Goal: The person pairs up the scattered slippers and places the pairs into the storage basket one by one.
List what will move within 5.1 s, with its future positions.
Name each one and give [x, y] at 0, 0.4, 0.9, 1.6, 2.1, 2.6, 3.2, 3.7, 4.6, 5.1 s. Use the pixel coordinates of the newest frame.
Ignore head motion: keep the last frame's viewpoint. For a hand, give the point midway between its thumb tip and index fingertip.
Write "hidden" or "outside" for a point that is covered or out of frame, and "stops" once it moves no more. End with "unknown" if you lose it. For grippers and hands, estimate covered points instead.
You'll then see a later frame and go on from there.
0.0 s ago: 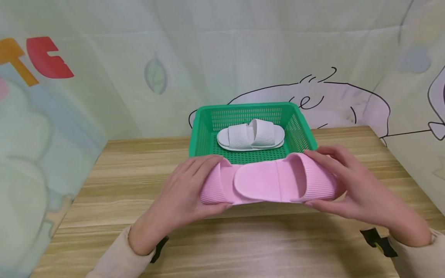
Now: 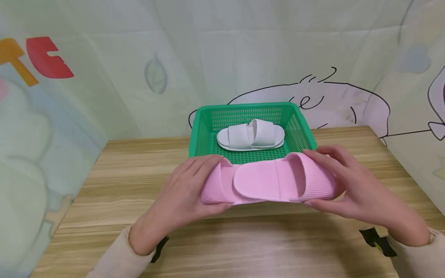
pink slipper: [229, 185] [232, 184] [237, 185] [241, 186] [244, 189] [246, 190] [247, 193] [245, 187] [271, 156] [263, 142]
pink slipper: [289, 179] [283, 179] [275, 181] [266, 183] [266, 186] [264, 188] [262, 190] [264, 185] [287, 156] [277, 141]
left hand: [219, 181] [226, 183] [231, 184] [234, 185] [240, 191] [244, 192] [245, 194] [241, 187] [217, 185] [219, 190]
right hand: [296, 179] [289, 178] [281, 180] [266, 185] [263, 188] [259, 191] [255, 194] [259, 189] [289, 161] [279, 146]

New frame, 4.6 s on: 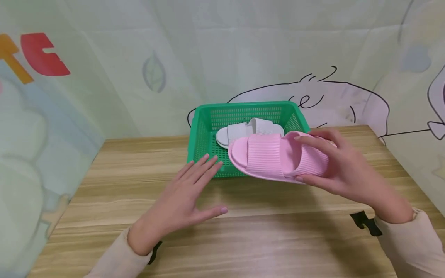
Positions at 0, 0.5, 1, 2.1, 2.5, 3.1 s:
pink slipper: [271, 156] [263, 142] [251, 140] [244, 152] stops
pink slipper: [287, 156] [277, 141] [263, 140] [255, 151] [256, 153] [254, 155]
right hand: [290, 161] [279, 146] [263, 143] [253, 148] stops

